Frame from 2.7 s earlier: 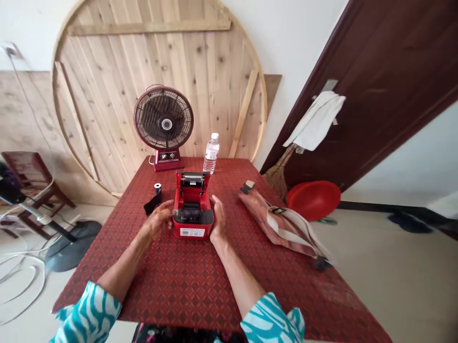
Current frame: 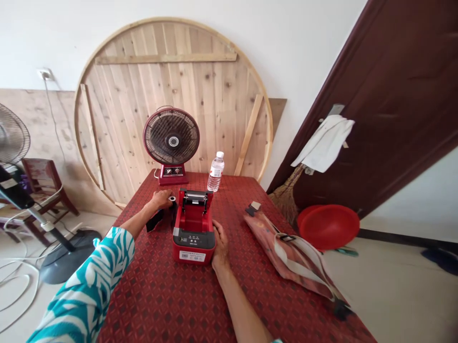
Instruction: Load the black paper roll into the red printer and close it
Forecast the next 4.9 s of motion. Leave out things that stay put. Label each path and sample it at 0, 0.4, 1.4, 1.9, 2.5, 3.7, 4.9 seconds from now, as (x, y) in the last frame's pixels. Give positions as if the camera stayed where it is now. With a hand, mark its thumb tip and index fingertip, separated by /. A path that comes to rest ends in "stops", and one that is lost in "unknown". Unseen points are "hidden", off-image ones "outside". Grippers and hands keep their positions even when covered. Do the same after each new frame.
black paper roll with white core: hidden hidden (169, 203) (191, 221) (193, 225) stops

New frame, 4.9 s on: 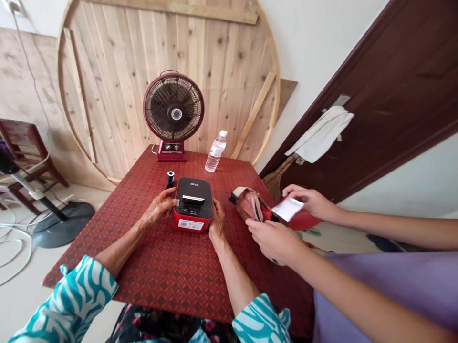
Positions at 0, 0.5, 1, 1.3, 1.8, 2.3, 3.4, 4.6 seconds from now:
black paper roll with white core: (193, 198) (193, 198) (193, 198) (193, 198) (193, 198) (193, 198) (193, 198) (199, 188)
left hand: (178, 200)/(177, 190) (176, 200)/(177, 190) (177, 201)/(176, 189) (177, 200)/(176, 189) (177, 201)/(178, 190) (177, 202)/(176, 191) (181, 189)/(180, 186) (192, 189)/(199, 183)
right hand: (259, 216)/(259, 220) (292, 183)/(279, 189) (210, 203)/(206, 198) stops

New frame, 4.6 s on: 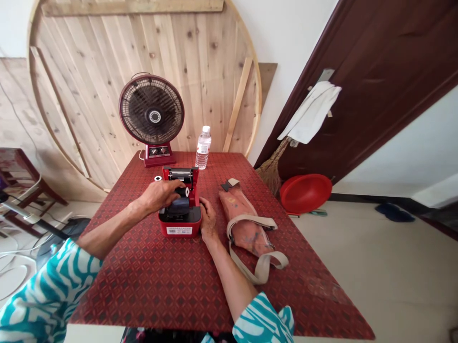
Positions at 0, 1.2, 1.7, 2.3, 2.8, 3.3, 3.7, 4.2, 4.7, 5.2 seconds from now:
black paper roll with white core: (182, 191) (146, 186) stops
black paper roll with white core: (157, 179) hidden (147, 172) (183, 198) (180, 200) stops
right hand: (201, 206)/(197, 199) (201, 204)/(196, 199) (200, 204)/(196, 198) (201, 204)/(195, 198) (200, 205)/(195, 198) (201, 204)/(198, 197) (204, 166)/(201, 162) (203, 191)/(193, 186) (202, 210)/(191, 201) (212, 205)/(209, 195)

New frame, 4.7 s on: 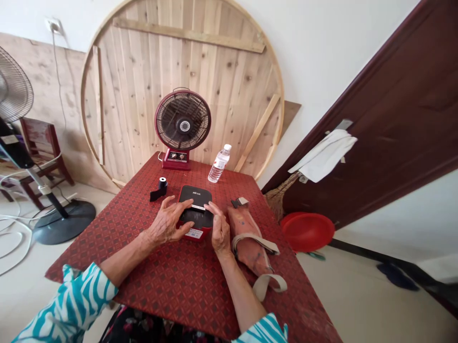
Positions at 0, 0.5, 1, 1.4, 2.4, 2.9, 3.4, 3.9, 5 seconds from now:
left hand: (191, 224)/(195, 204) (172, 203)/(170, 207) (179, 209)/(174, 211) (177, 206)/(172, 209) (178, 208)/(171, 209) (177, 203)/(172, 207) (181, 188)/(178, 187) (193, 206)/(198, 207) unknown
right hand: (216, 217)/(206, 206) (223, 215)/(220, 206) (213, 215)/(209, 208) stops

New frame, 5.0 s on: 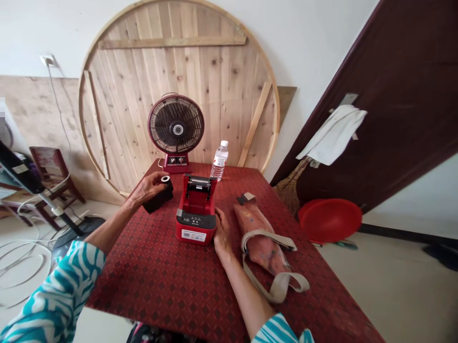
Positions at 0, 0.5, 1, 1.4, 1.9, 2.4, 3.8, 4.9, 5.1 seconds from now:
black paper roll with white core: (163, 190) (163, 190) (163, 190) (163, 191) (195, 197) (194, 204) (195, 209) stops

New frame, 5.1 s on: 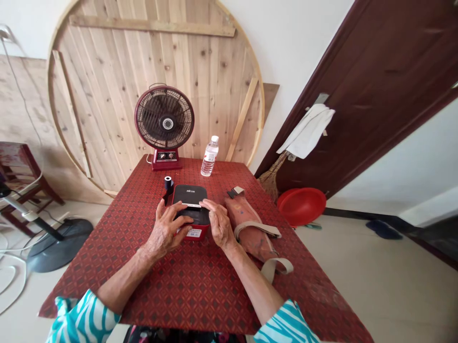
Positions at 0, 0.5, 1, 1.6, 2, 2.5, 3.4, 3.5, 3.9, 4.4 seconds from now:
black paper roll with white core: (190, 207) (190, 207) (190, 207) (190, 207) (190, 207) (190, 207) (192, 202) (189, 200) (190, 200) (191, 196)
left hand: (188, 226)/(191, 222) (169, 210)/(171, 201) (163, 201)/(163, 199) (173, 209)/(173, 199) (174, 210)/(174, 200) (174, 211)/(174, 200) (190, 209)/(194, 209) (190, 210)/(193, 209) (191, 209)/(196, 206) (192, 202)/(197, 194)
right hand: (210, 213)/(199, 204) (218, 211)/(210, 199) (216, 208)/(209, 203) (214, 209)/(207, 203) (213, 209)/(205, 205) stops

